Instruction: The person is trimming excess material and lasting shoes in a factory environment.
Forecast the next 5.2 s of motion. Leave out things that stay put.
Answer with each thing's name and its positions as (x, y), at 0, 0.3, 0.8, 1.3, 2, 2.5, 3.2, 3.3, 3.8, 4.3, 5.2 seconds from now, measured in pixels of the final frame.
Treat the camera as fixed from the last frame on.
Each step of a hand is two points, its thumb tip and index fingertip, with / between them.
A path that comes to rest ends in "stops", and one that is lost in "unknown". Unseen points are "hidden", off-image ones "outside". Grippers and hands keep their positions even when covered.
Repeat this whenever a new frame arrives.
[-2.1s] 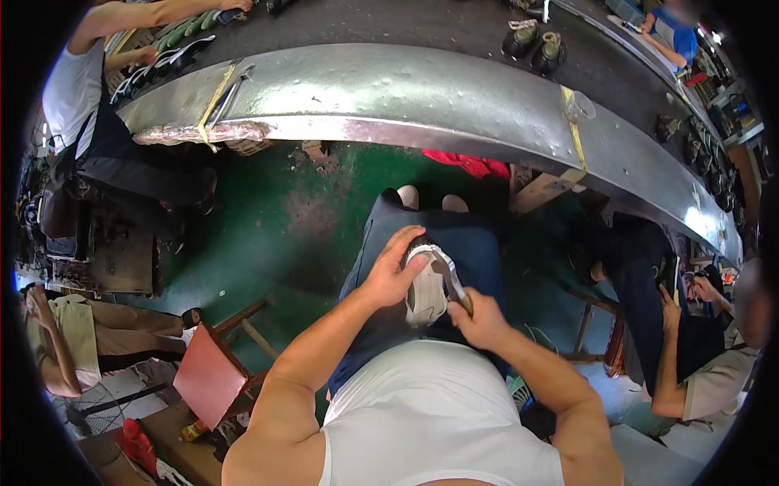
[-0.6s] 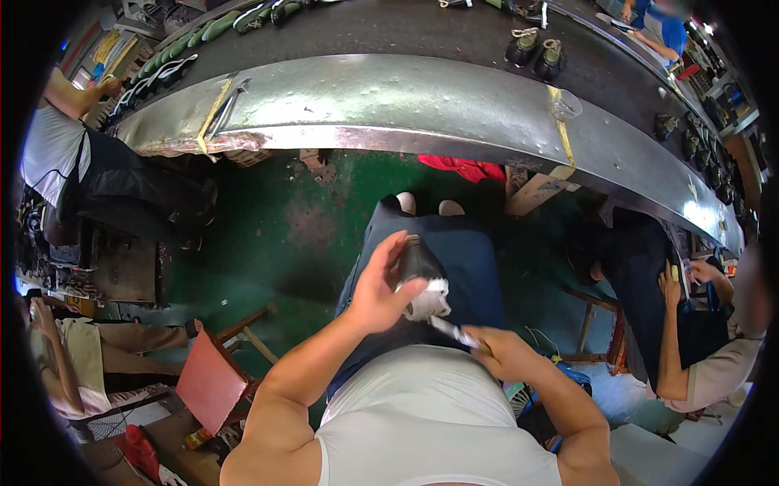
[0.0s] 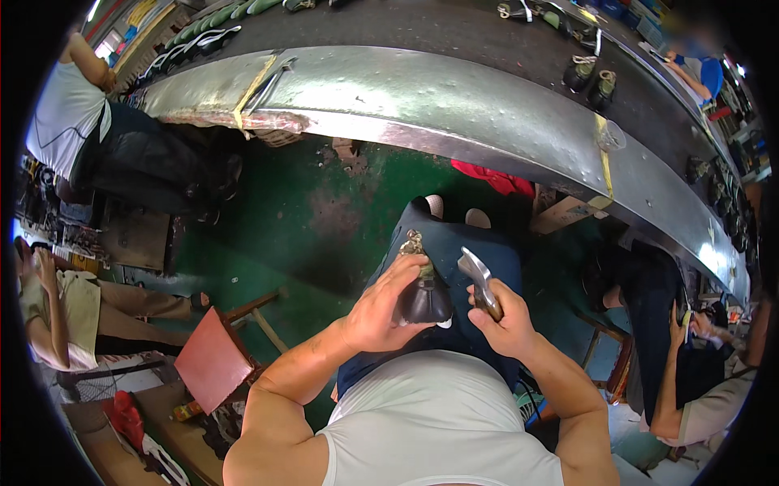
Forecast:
black shoe on a green last with white insole: (421, 286) (401, 236) (467, 253) (480, 290) (473, 294) (471, 281) (482, 279) (481, 279) (478, 278) (468, 287) (454, 271)
metal lasting pliers with yellow handles: (480, 281) (437, 228) (516, 201) (518, 268) (481, 311) (480, 311) (500, 298) (507, 298) (494, 289) (479, 314) (458, 297)
left hand: (431, 323)/(423, 269) (416, 281)/(399, 223) (450, 242)/(450, 227) (460, 312)/(469, 278) (444, 286)/(458, 289) (439, 277)/(439, 276) (461, 308)/(478, 282) (462, 306)/(480, 281) (458, 314)/(473, 288) (452, 323)/(442, 282) (425, 276)/(430, 256)
right hand: (468, 315)/(472, 293) (422, 280)/(436, 236) (496, 226)/(500, 209) (509, 297)/(513, 282) (502, 330)/(507, 322) (496, 324)/(498, 315) (510, 305)/(512, 296) (514, 309)/(517, 301) (498, 299)/(505, 304) (485, 321)/(491, 327) (455, 318)/(456, 312)

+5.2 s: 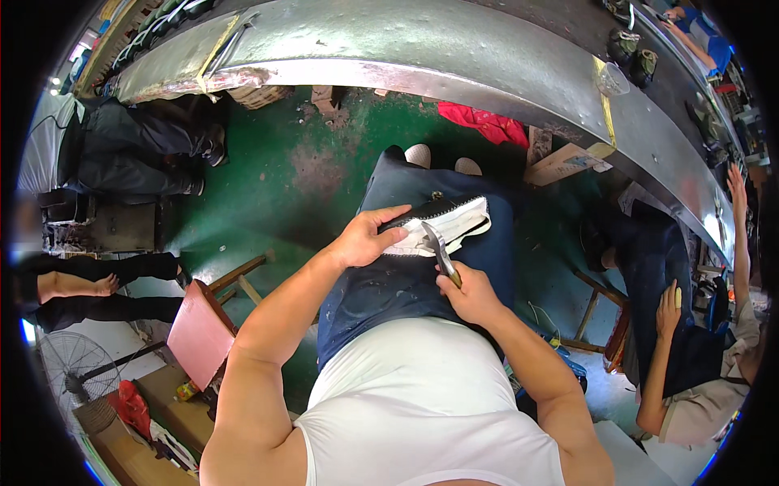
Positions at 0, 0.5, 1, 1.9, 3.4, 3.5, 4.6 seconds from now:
black shoe on a green last with white insole: (436, 226) (437, 228) (439, 226) (444, 233) (453, 253) (458, 254) (455, 247)
metal lasting pliers with yellow handles: (442, 255) (441, 261) (436, 250) (443, 271) (490, 285) (487, 282) (475, 267)
left hand: (404, 232)/(409, 209) (402, 218)/(409, 214) (402, 215)/(407, 213) (421, 235)/(412, 226) (447, 266)/(444, 250) (447, 263)/(446, 249) (451, 254)/(466, 224)
right hand: (439, 279)/(441, 271) (446, 288)/(444, 279) (453, 273)/(458, 259) (452, 296)/(459, 291) (499, 320)/(496, 304) (497, 311)/(499, 283) (468, 288)/(462, 283)

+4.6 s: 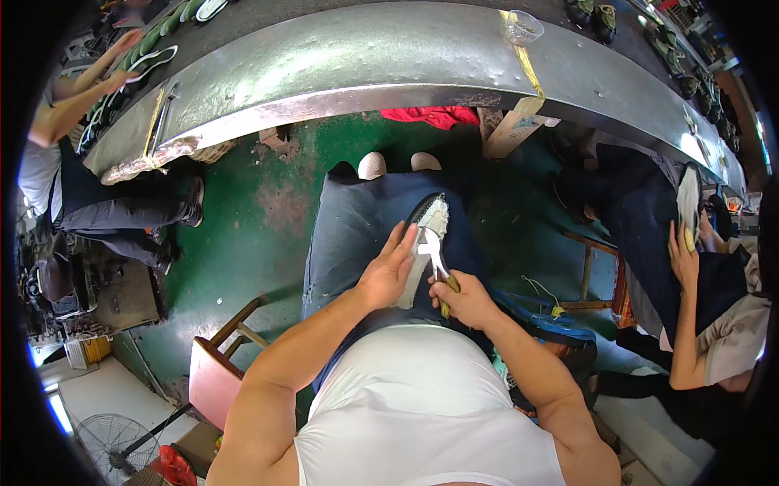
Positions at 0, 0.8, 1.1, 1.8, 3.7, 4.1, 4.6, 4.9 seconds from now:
black shoe on a green last with white insole: (421, 247) (421, 249) (421, 250) (326, 102) outside stops
metal lasting pliers with yellow handles: (437, 264) (441, 251) (438, 263) (467, 263) (593, 107) (577, 83) (570, 113) (496, 234)
black shoe on a green last with white insole: hidden hidden hidden outside outside outside (364, 236) (397, 249)
left hand: (409, 257)/(414, 224) (418, 272)/(404, 229) (407, 280)/(398, 239) (294, 99)/(357, 84) outside outside (384, 250)/(372, 213) (431, 215)/(415, 195)
right hand: (434, 286)/(429, 282) (445, 272)/(460, 273) (447, 281)/(453, 281) (468, 272)/(465, 281) (592, 121)/(603, 110) (578, 101)/(592, 90) (563, 128)/(580, 119) (486, 252)/(482, 246)

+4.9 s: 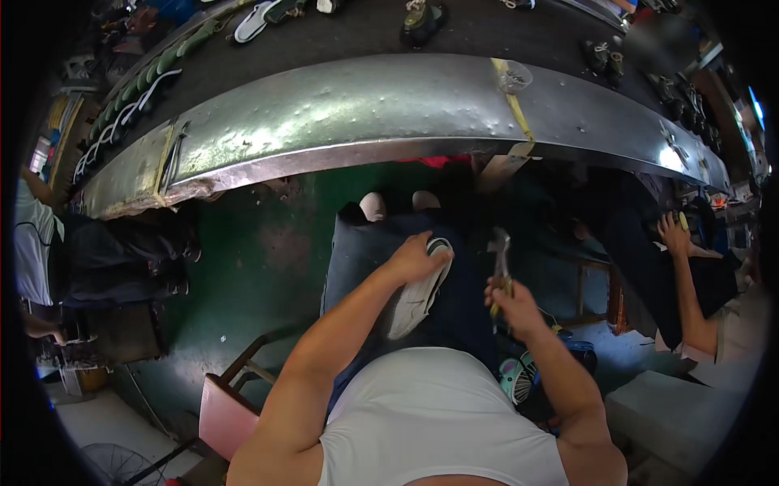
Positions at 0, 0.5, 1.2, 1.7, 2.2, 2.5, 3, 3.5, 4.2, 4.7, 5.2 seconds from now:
metal lasting pliers with yellow handles: (500, 270) (433, 308) (420, 283) (413, 275) (418, 252) (416, 283) (474, 160) (470, 113) stops
black shoe on a green last with white insole: (419, 289) (381, 314) (374, 301) (376, 302) (379, 309) (379, 313) (335, 347) (387, 305) (400, 304) (431, 296) (429, 287)
left hand: (442, 256)/(425, 238) (393, 284)/(382, 243) (376, 260)/(376, 239) (376, 262)/(377, 241) (375, 252)/(377, 235) (375, 255)/(376, 240) (357, 302)/(306, 259) (387, 334)/(405, 334) (371, 275)/(400, 272) (392, 253)/(392, 251) (255, 155)/(272, 142)
right hand: (492, 286)/(488, 281) (438, 340)/(428, 325) (420, 304)/(419, 300) (415, 294)/(422, 295) (402, 293)/(417, 277) (409, 304)/(410, 298) (468, 193)/(480, 176) (396, 241)/(372, 254) (425, 292)/(411, 299) (451, 271)/(428, 277) (451, 275)/(435, 290)

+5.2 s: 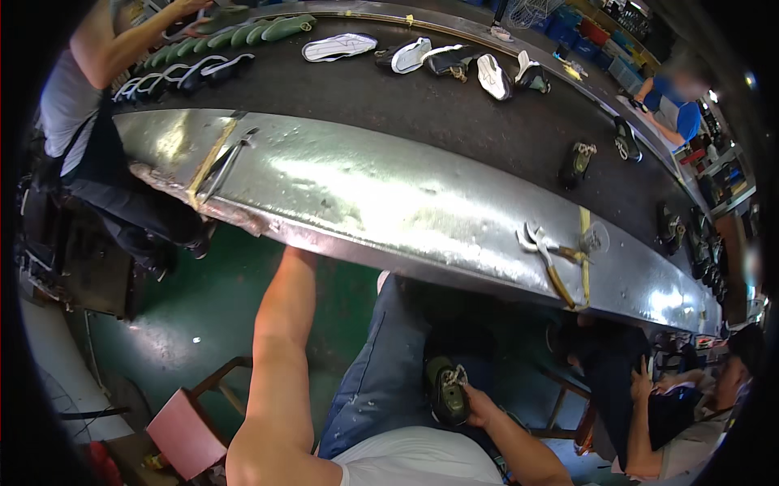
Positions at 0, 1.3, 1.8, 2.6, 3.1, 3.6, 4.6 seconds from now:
black shoe on a green last with white insole: (447, 391) (463, 372) (464, 373) (456, 385) (433, 389) (429, 377) (446, 383)
left hand: (310, 192)/(331, 186) (252, 192)/(270, 187) (240, 196)/(256, 192) (447, 360)/(440, 352) (423, 365)/(441, 368) (416, 355)/(433, 359) (436, 353)/(446, 356)
right hand: (461, 378)/(441, 385) (476, 363)/(461, 369) (474, 360)/(458, 368) (466, 374)/(445, 376) (446, 376)/(430, 378) (444, 366)/(426, 372) (460, 381)/(442, 383)

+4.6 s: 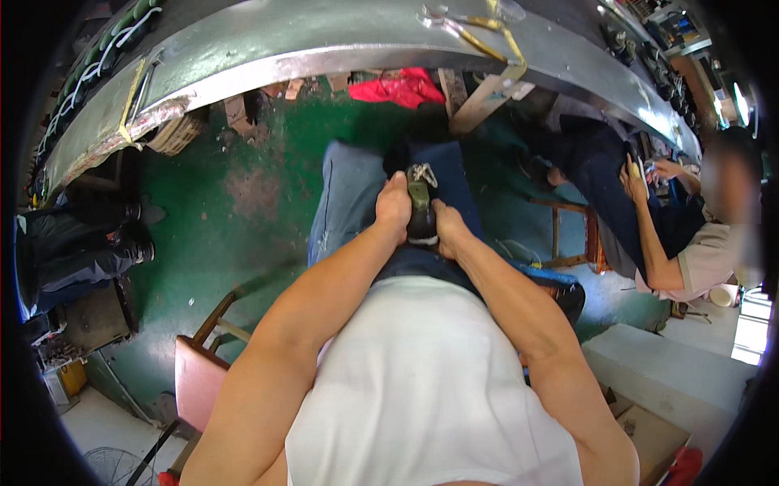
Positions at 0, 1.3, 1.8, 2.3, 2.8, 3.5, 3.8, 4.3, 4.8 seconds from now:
black shoe on a green last with white insole: (421, 205) (423, 189) (425, 189) (427, 188) (428, 170) (426, 172) (420, 167) (414, 147) (410, 201)
left hand: (397, 174)/(411, 180) (406, 158)/(420, 165) (409, 155)/(423, 167) (411, 156)/(425, 167) (411, 144)/(417, 159) (411, 146)/(421, 157) (409, 143)/(422, 154) (423, 181)/(388, 118) (408, 183)/(388, 179)
right hand: (434, 197)/(417, 207) (427, 220)/(429, 168) (432, 225)/(428, 171) (431, 225)/(429, 169) (431, 197)/(435, 154) (426, 189)/(423, 159) (414, 182)/(419, 152) (443, 123)/(420, 76) (467, 44)/(483, 34)

